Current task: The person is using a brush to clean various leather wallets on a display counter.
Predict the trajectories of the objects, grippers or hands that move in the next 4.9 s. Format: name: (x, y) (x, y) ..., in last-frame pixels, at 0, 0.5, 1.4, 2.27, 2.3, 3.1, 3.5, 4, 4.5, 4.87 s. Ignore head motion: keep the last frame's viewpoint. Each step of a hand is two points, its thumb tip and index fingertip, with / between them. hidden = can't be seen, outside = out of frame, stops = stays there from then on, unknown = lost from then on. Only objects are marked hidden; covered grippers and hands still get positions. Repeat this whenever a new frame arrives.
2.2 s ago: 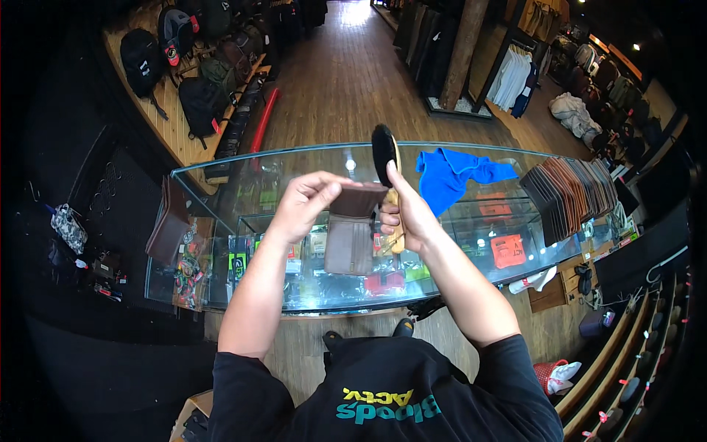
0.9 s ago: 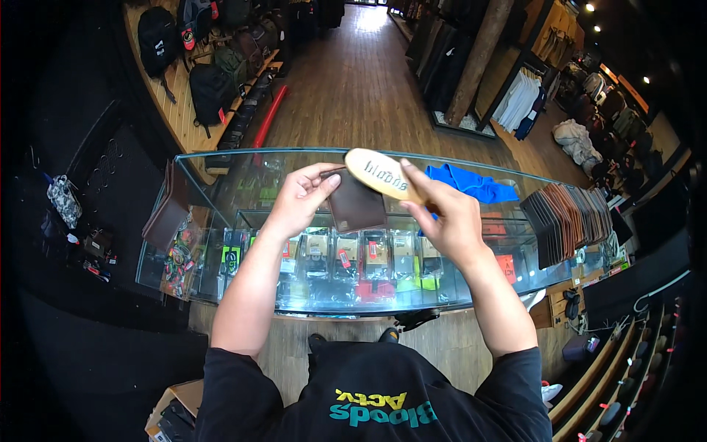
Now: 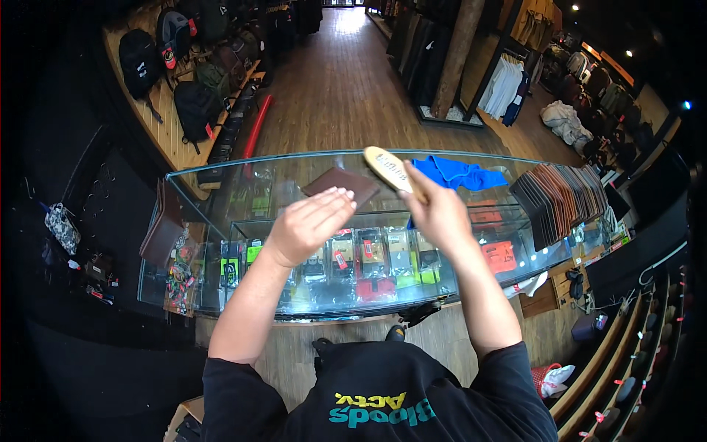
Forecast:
wooden brush with black bristles: (400, 179) (401, 186) (408, 195) (361, 245) (357, 253) (378, 201) (365, 215) (331, 216) stops
dark brown leather bifold wallet: (340, 189) (372, 216) (367, 218) (344, 209) (345, 212) (342, 217) (309, 196) (418, 205) (529, 210) (526, 210)
left hand: (340, 216)/(350, 204) (364, 246)/(373, 241) (382, 233)/(371, 197) (336, 243)/(330, 221) (337, 245)/(331, 223) (330, 224)/(331, 217) (288, 200)/(288, 188) (390, 204)/(391, 181) (507, 197)/(511, 180) (501, 198)/(512, 169)
right hand: (406, 195)/(410, 163) (410, 203)/(406, 171) (394, 196)/(388, 217) (381, 248)/(374, 219) (372, 266)/(354, 243) (387, 221)/(396, 188) (376, 250)/(370, 213) (415, 234)/(430, 207) (527, 244)/(543, 233) (519, 239)/(532, 225)

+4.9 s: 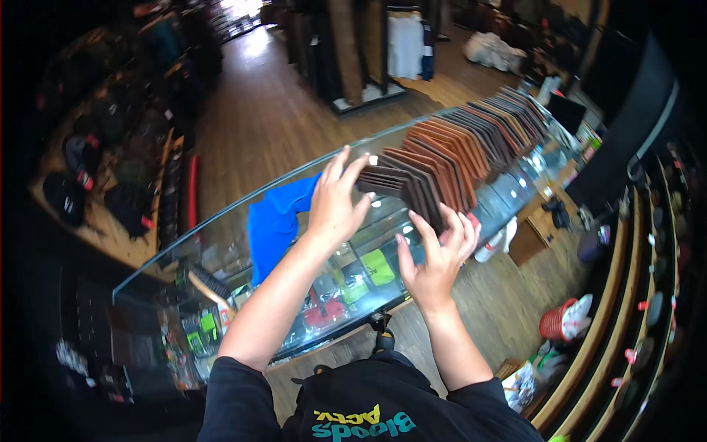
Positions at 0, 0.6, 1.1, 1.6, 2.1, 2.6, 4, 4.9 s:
wooden brush with black bristles: (217, 284) (217, 284) (212, 271) (181, 250) (220, 216) (215, 257) (225, 197) (208, 241)
brown leather wallet with perforated interior: (122, 333) (122, 333) (111, 322) (138, 290) (186, 271) (180, 282) (180, 287) (186, 282)
left hand: (369, 196)/(365, 156) (156, 270)/(149, 261) (129, 328)/(121, 320) (162, 319)/(154, 303) (176, 261)/(158, 241) (162, 260)/(171, 245) (162, 258)/(166, 244) (161, 259)/(160, 247)
right hand: (403, 240)/(412, 218) (217, 340)/(205, 316) (213, 292)/(188, 244) (165, 271)/(170, 260) (193, 238)/(197, 219) (201, 271)/(204, 252) (211, 204)/(225, 196) (197, 249)/(201, 235)

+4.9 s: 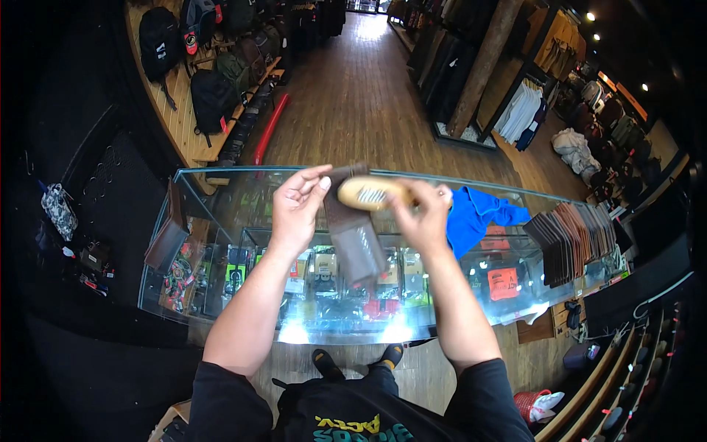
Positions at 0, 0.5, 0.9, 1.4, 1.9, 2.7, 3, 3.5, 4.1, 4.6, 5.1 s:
wooden brush with black bristles: (389, 194) (390, 194) (372, 218) (370, 215) (370, 214) (415, 175) (375, 217) (365, 238) (364, 268) (402, 191) (348, 209)
brown leather wallet with perforated interior: (352, 223) (347, 225) (344, 232) (341, 236) (343, 235) (332, 236) (325, 238) (333, 231) (329, 234) (332, 226) (302, 189)
left hand: (325, 179)/(328, 165) (325, 181)/(329, 167) (326, 182)/(331, 168) (325, 182)/(330, 168) (324, 180)/(330, 167) (326, 182)/(331, 170) (324, 187)/(322, 177) (327, 187)/(319, 178) (324, 188)/(317, 179) (320, 180)/(315, 168) (262, 157)/(261, 144)
right hand: (387, 197)/(398, 186) (386, 197)/(395, 184) (367, 224)/(374, 209) (365, 218)/(374, 205) (366, 218)/(375, 203) (410, 174)/(424, 171) (368, 219)/(376, 209) (360, 239)/(369, 232) (361, 266)/(370, 263) (409, 185)/(406, 201) (354, 220)/(355, 184)

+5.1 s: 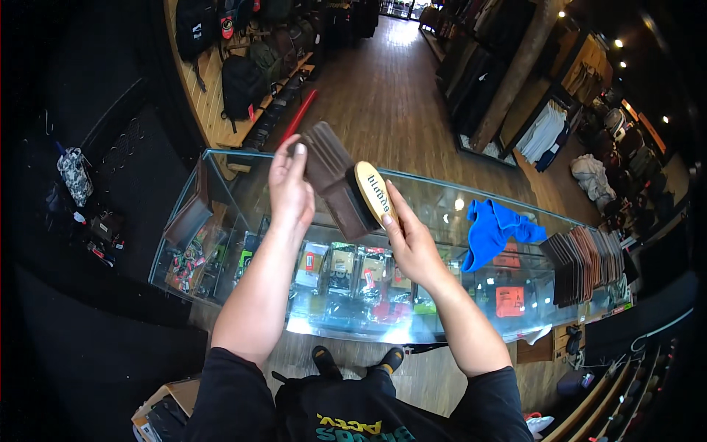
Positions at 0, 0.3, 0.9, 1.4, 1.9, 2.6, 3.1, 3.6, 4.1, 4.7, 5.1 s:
wooden brush with black bristles: (379, 207) (383, 197) (392, 223) (417, 199) (424, 196) (427, 204) (445, 197) (412, 202) (429, 196) (385, 193) (400, 178)
brown leather wallet with perforated interior: (335, 182) (347, 192) (316, 180) (373, 192) (382, 179) (372, 194) (362, 181) (374, 190) (373, 203) (383, 181) (359, 169)
left hand: (298, 145)/(299, 133) (312, 147)/(312, 136) (275, 137)/(278, 126) (326, 158)/(325, 153) (355, 177)/(360, 163) (352, 168)/(364, 175) (336, 156)/(354, 158) (344, 167)/(353, 153) (381, 206)/(366, 164) (369, 190)/(364, 171) (351, 169)/(337, 146)
right hand: (384, 217)/(388, 184) (390, 210)/(395, 171) (396, 226)/(387, 200) (396, 207)/(397, 199) (411, 200)/(402, 202) (419, 206)/(437, 199) (439, 197)/(455, 193) (390, 209)/(392, 217) (411, 196)/(416, 198) (395, 209)/(394, 174) (399, 201)/(407, 165)

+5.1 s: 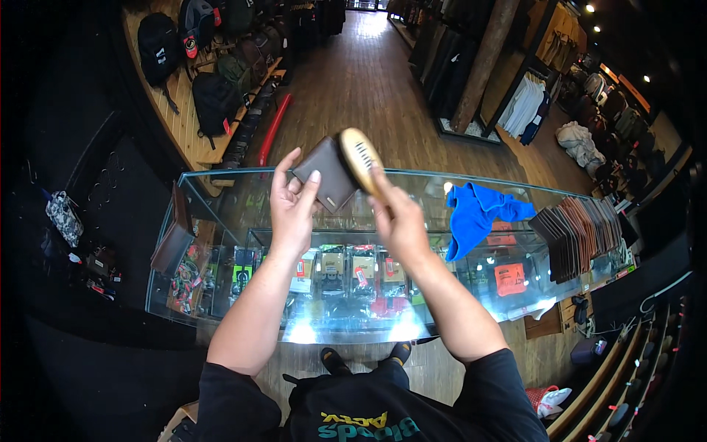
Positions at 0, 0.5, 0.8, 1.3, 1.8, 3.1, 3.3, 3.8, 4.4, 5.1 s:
wooden brush with black bristles: (369, 177) (354, 190) (385, 170) (390, 171) (388, 185) hidden hidden (373, 233) stops
brown leather wallet with perforated interior: (327, 173) (306, 169) (317, 164) (342, 179) (369, 212) (361, 200) (424, 203) (553, 239) (545, 244) (545, 244)
brown leather wallet with snap button: (173, 232) (173, 232) (173, 232) (173, 232) (173, 232) (173, 232) (173, 232) (173, 232) (173, 232) (216, 220)
left hand: (318, 175)/(303, 153) (304, 171)/(285, 153) (317, 179)/(312, 165) (340, 206)/(346, 201) (363, 229)/(368, 228) (332, 187)/(323, 166) (392, 218)/(375, 161) (527, 224)/(531, 199) (439, 228)/(435, 209) (211, 263)/(214, 245)
right hand: (372, 200)/(374, 163) (360, 219)/(358, 184) (388, 194)/(394, 161) (403, 191)/(401, 172) (405, 199)/(400, 181) (382, 221)/(379, 192) (445, 217)/(449, 197) (554, 273)/(566, 266) (453, 274)/(453, 263) (225, 216)/(235, 208)

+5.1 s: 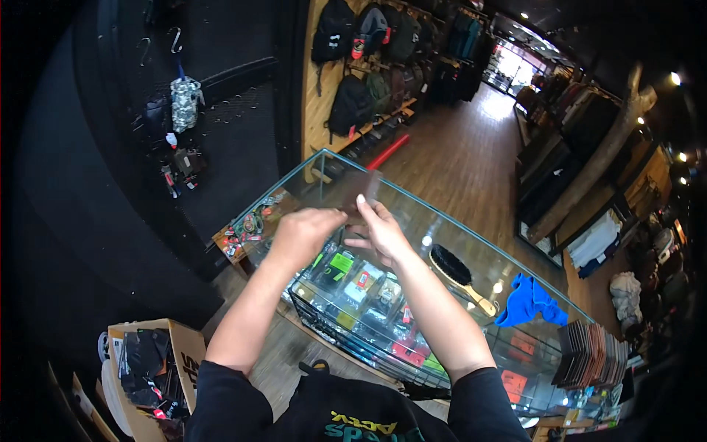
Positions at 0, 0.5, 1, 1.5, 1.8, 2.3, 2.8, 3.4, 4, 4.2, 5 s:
wooden brush with black bristles: (461, 277) (461, 277) (499, 278) (469, 284) (445, 293) (438, 302) (452, 296) (481, 275) (486, 263) (479, 265) (422, 337)
brown leather wallet with snap button: (356, 199) (419, 256) (435, 263) (428, 269) (432, 269) (442, 274) (442, 280) (445, 283) (448, 278) (446, 273) (441, 270)
left hand: (329, 227)/(342, 216) (435, 224)/(441, 201) (445, 234)/(451, 213) (442, 231)/(446, 235) (442, 229)/(448, 233) (446, 234)/(453, 239) (440, 237)/(444, 243) (447, 246)/(454, 248) (447, 238)/(455, 239) (445, 232)/(453, 235) (443, 231)/(449, 232)
right hand: (358, 201)/(360, 201) (454, 264)/(454, 247) (492, 296)/(505, 283) (479, 311)/(485, 284) (467, 324)/(450, 295) (465, 326)/(446, 303) (470, 323)/(457, 298) (488, 305)/(487, 284) (489, 293)/(489, 269) (486, 294)/(488, 272) (443, 354)/(436, 339)

